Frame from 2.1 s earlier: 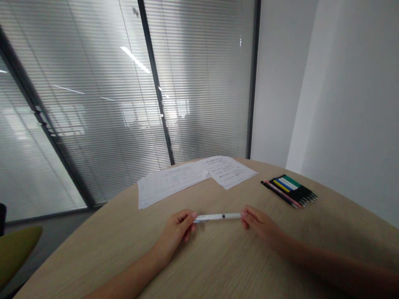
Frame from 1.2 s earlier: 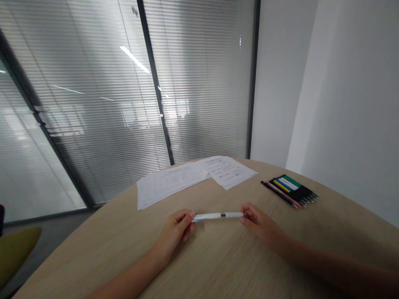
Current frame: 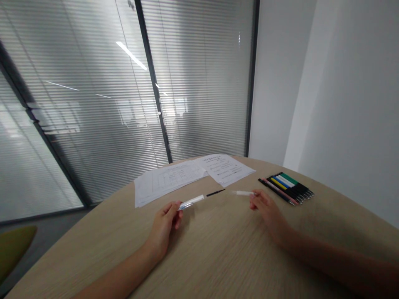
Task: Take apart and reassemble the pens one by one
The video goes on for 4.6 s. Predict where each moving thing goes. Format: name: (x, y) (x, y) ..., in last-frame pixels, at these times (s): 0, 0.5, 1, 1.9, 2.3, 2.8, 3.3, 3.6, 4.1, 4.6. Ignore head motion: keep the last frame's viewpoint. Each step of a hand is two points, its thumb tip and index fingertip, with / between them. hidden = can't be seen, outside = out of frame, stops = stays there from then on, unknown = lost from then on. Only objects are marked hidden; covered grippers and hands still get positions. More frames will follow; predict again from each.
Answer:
white pen barrel with clip: (191, 202) (193, 203) (196, 206) (197, 209) (199, 211) (200, 214) (190, 202) (197, 209) (210, 225) (212, 229)
black ink pen refill: (214, 194) (215, 196) (219, 202) (220, 207) (223, 210) (227, 215) (228, 207) stops
left hand: (183, 203)/(182, 213) (184, 203)/(183, 213) (187, 204)/(185, 217) (188, 205)/(186, 217) (189, 206)/(188, 217) (190, 208)/(190, 218) (180, 201)/(183, 205) (189, 206)/(190, 212) (199, 231)/(203, 226) (198, 225)/(203, 218)
right hand: (250, 196)/(250, 199) (250, 193)/(250, 192) (248, 194)/(248, 193) (251, 194)/(252, 187) (246, 210)/(242, 208) (243, 218)/(243, 222) (245, 215)/(247, 220) stops

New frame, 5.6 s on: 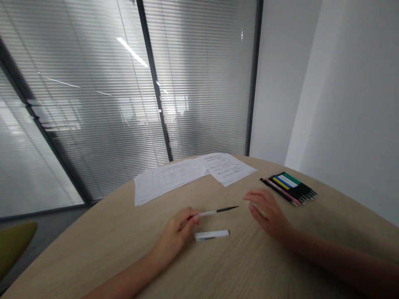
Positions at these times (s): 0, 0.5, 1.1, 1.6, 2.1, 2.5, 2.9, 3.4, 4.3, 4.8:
white pen barrel with clip: (212, 235) (212, 235) (212, 235) (212, 235) (212, 235) (212, 235) (212, 235) (212, 235) (213, 235) (208, 219)
translucent white pen grip section: (249, 195) (249, 195) (247, 206) (242, 200) (244, 199) (242, 203) (239, 212) (237, 225) (241, 210) (244, 202)
black ink pen refill: (218, 211) (209, 201) (211, 205) (211, 206) (212, 206) (215, 211) (222, 217) (227, 228) (225, 213) (228, 202)
left hand: (198, 216)/(201, 224) (194, 209)/(197, 213) (196, 212)/(197, 221) (196, 213)/(196, 222) (197, 213)/(200, 218) (199, 217)/(203, 219) (205, 226)/(211, 228) (209, 237)/(216, 234) (208, 242)/(210, 229) (202, 225)/(205, 225)
right hand: (252, 206)/(243, 200) (251, 196)/(244, 186) (247, 203)/(249, 206) (246, 200)/(244, 203) (247, 201)/(243, 199) (245, 204)/(241, 204) (243, 213)/(238, 210) (243, 229)/(234, 225) (246, 212)/(237, 210) (248, 204)/(241, 203)

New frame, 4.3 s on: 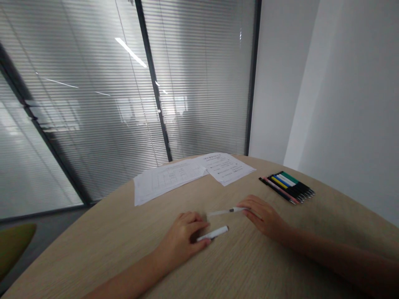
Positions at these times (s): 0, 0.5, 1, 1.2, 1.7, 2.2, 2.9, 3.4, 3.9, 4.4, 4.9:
white pen barrel with clip: (213, 234) (208, 218) (200, 207) (201, 208) (209, 224) (213, 228) stops
translucent white pen grip section: (240, 208) (243, 201) (243, 201) (242, 201) (236, 216) (236, 221) (237, 218) (238, 218) stops
black ink pen refill: (224, 212) (228, 201) (227, 200) (227, 202) (228, 218) hidden hidden hidden hidden hidden hidden
left hand: (207, 241)/(210, 228) (201, 224)/(205, 224) (195, 213)/(199, 214) (196, 214)/(200, 217) (203, 229)/(208, 228) (209, 234)/(210, 233) (205, 229)/(208, 228) stops
right hand: (245, 211)/(237, 210) (247, 203)/(241, 202) (247, 202)/(241, 202) (246, 203)/(240, 202) (243, 216)/(235, 215) (242, 221)/(234, 221) (242, 220)/(239, 219) (241, 222)/(238, 217) (241, 224)/(237, 219) stops

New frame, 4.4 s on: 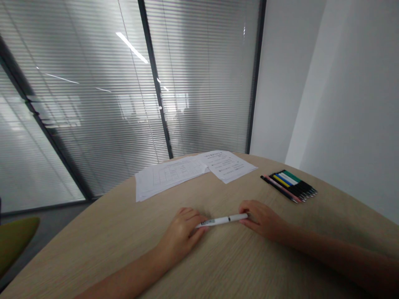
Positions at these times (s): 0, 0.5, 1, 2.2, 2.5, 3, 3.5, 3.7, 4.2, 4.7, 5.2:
right hand: (244, 220)/(240, 217) (243, 222)/(240, 218) (243, 221)/(240, 219) (243, 220)/(241, 221) (241, 220)/(241, 222) (242, 220)/(243, 225) (242, 221)/(239, 219) (242, 218)/(237, 215) (242, 216)/(247, 224) (243, 218)/(249, 227) (242, 220)/(245, 226)

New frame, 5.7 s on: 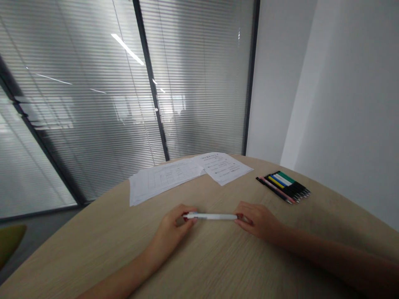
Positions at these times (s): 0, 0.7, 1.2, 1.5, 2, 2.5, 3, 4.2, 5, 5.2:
white pen barrel with clip: (203, 216) (204, 211) (206, 212) (205, 209) (197, 211) (226, 179) (255, 172) (253, 175) (254, 172) (256, 172)
translucent white pen grip section: (228, 217) (228, 213) (231, 210) (230, 210) (231, 209) (234, 207) (257, 202) (255, 205) (254, 200) (253, 199)
left hand: (194, 218)/(198, 214) (191, 209)/(193, 208) (192, 209)/(193, 220) (195, 212)/(196, 215) (193, 210)/(191, 216) (188, 205)/(193, 212) (187, 206)/(190, 217) (188, 210)/(192, 219) (201, 230)/(193, 207) (200, 230)/(192, 207)
right hand: (238, 220)/(237, 220) (238, 216)/(236, 216) (240, 210)/(243, 217) (239, 209)/(241, 215) (204, 221)/(198, 205) (222, 167)/(221, 179) (251, 152)/(263, 172) (255, 147)/(258, 172) (250, 151)/(259, 169) (252, 153)/(263, 168)

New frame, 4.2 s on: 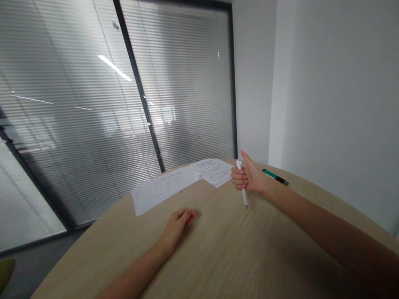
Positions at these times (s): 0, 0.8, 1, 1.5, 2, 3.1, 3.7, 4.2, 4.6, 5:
white pen barrel with clip: (241, 174) (242, 172) (243, 172) (242, 172) (243, 177) (239, 179) (257, 165) (253, 184) (250, 182) (251, 181)
translucent white pen grip section: (245, 199) (244, 195) (243, 195) (246, 195) (246, 198) (248, 201) (274, 182) hidden hidden hidden
left hand: (191, 211)/(195, 219) (204, 228)/(195, 210) (203, 228)/(194, 210) unknown
right hand: (241, 152)/(245, 172) (237, 156)/(245, 169) (238, 157)/(248, 168) (241, 152)/(246, 171) (237, 161)/(247, 172) (234, 161)/(234, 177) (261, 173)/(253, 163) (260, 187)/(256, 185) (253, 183)/(248, 180) (254, 185)/(250, 182)

